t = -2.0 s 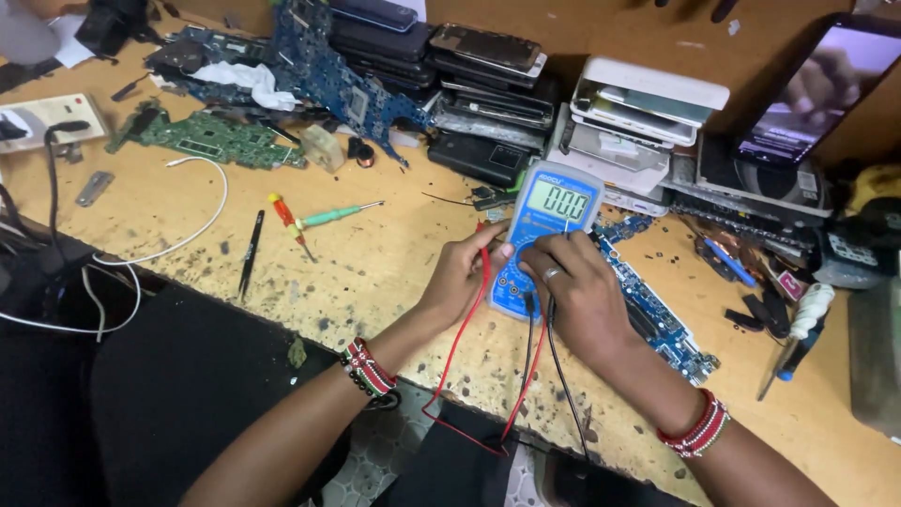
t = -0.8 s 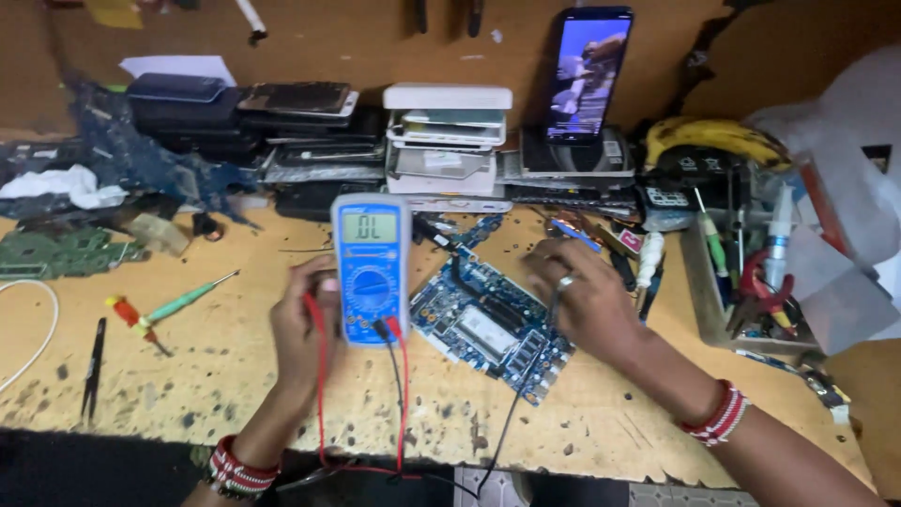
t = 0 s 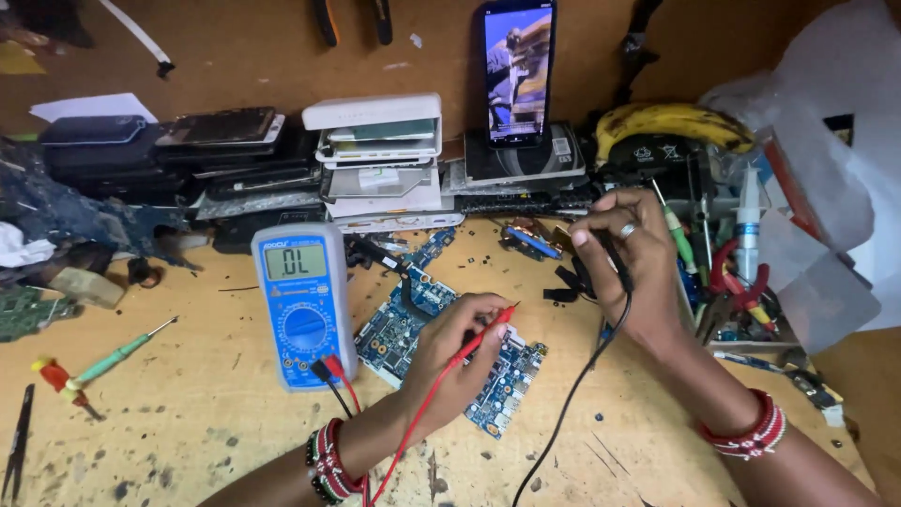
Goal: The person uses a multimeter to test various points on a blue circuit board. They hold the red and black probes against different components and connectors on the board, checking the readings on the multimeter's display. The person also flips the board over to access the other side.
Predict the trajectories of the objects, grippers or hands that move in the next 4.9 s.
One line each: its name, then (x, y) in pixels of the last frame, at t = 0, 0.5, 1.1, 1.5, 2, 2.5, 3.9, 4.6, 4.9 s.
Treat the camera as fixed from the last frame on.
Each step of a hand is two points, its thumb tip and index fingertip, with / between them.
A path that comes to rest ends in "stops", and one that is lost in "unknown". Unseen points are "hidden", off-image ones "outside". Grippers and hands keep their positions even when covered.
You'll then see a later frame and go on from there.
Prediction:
red test probe with lead: (483, 334) (476, 347) (471, 348) (466, 358) (466, 363) (467, 370) (469, 377) stops
black test probe with lead: (611, 253) (561, 286) (554, 294) (551, 302) (566, 314) (567, 323) stops
left hand: (501, 331)/(507, 309) (490, 336)/(492, 325) (485, 338)/(487, 328) (482, 349)/(479, 344) (482, 353)/(480, 349) (485, 358)/(480, 359) (486, 369)/(485, 367) stops
right hand: (583, 232)/(570, 229) (524, 284)/(526, 278) (525, 309)/(529, 300) (517, 321)/(524, 316) (533, 330)/(542, 329) (532, 338)/(542, 337) (527, 345)/(535, 348) stops

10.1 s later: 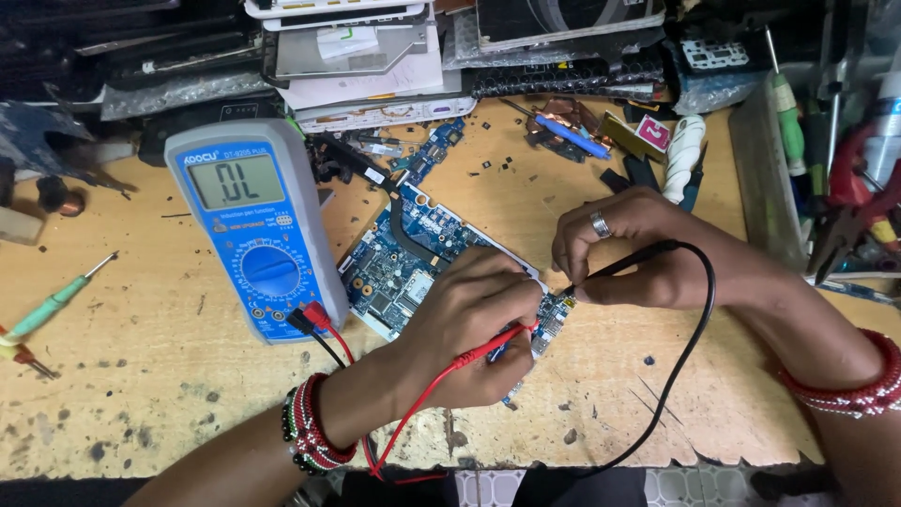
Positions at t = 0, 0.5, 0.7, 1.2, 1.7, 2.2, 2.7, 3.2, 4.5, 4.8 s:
red test probe with lead: (493, 345) (493, 346) (494, 347) (476, 314) (459, 296) (483, 318) (466, 318) (465, 320) (492, 349) (493, 351)
left hand: (513, 333)/(515, 330) (514, 335)/(516, 333) (514, 337)/(516, 332) (502, 302)/(501, 302) (493, 278)/(483, 288) (523, 301)/(504, 308) (500, 304)/(489, 306) (503, 303)/(492, 306) (514, 315)/(511, 319) (515, 316)/(514, 317)

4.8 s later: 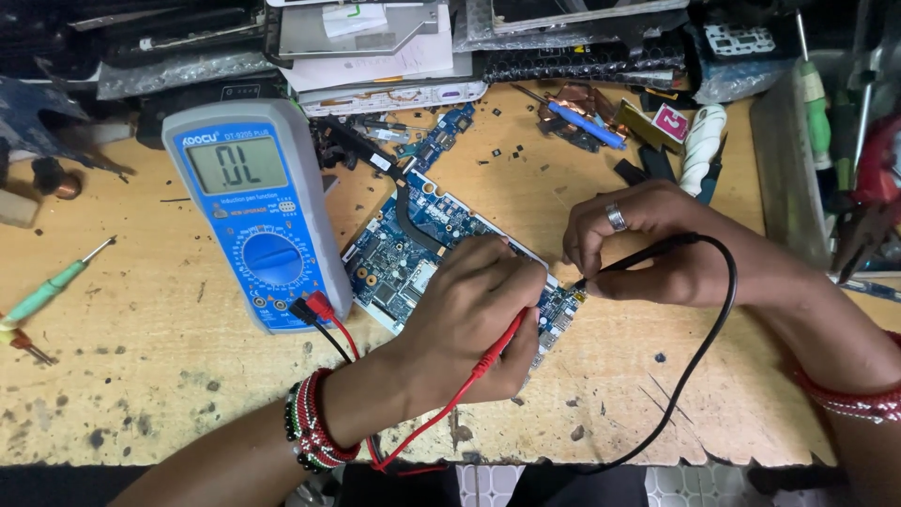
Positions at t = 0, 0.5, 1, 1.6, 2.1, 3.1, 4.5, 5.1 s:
red test probe with lead: (500, 344) (495, 342) (494, 332) (490, 331) (502, 332) (473, 259) (456, 266) (473, 270)
left hand: (523, 308)/(522, 309) (519, 311)/(513, 316) (516, 304)/(511, 310) (521, 301)/(509, 314) (539, 310)/(525, 314) (517, 246)/(500, 222) (501, 245)/(484, 264) (507, 258)/(489, 272)

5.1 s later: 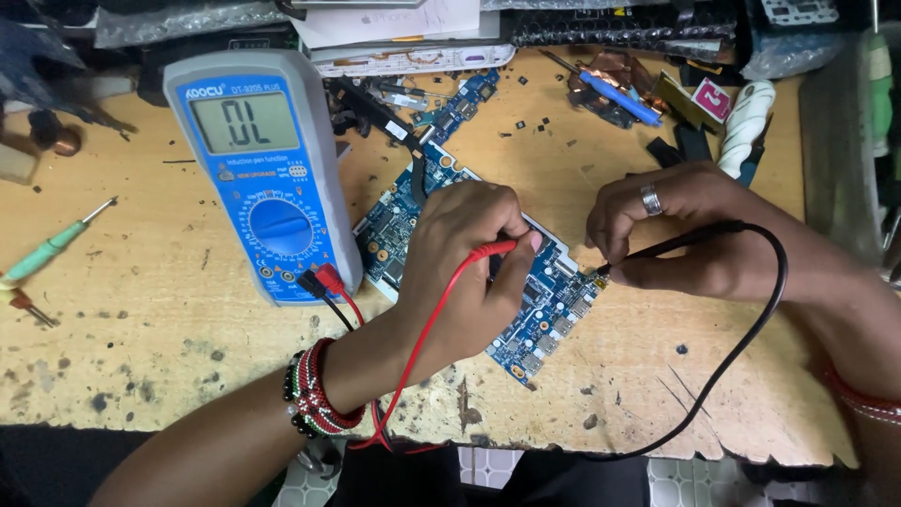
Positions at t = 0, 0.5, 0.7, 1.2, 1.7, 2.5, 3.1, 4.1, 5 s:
red test probe with lead: (494, 249) (488, 248) (488, 246) (488, 244) (488, 245) (487, 238) (483, 234) (511, 270) (509, 273)
left hand: (531, 237)/(512, 252) (533, 232)/(508, 253) (532, 230)/(507, 254) (533, 228)/(506, 254) (536, 229)/(513, 247) (540, 223)/(515, 238) (535, 214)/(509, 239) (541, 236)/(516, 254) (534, 238)/(513, 259)

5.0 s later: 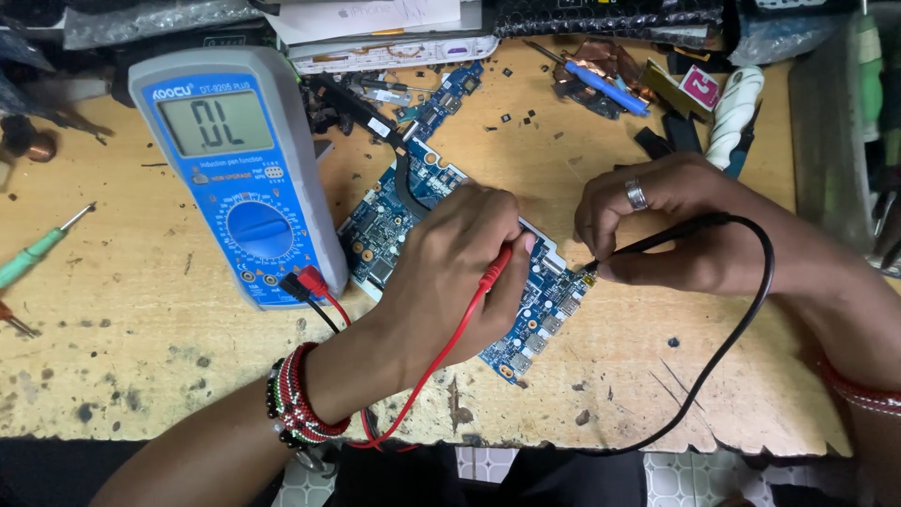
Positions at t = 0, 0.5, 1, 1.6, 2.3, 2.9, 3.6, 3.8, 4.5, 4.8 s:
left hand: (520, 233)/(499, 255) (518, 235)/(497, 255) (536, 235)/(506, 261) (537, 249)/(513, 265) (542, 250)/(508, 270) (545, 252)/(510, 271) (543, 250)/(517, 261) (542, 252)/(517, 264) (541, 252)/(519, 260) (541, 250)/(511, 269)

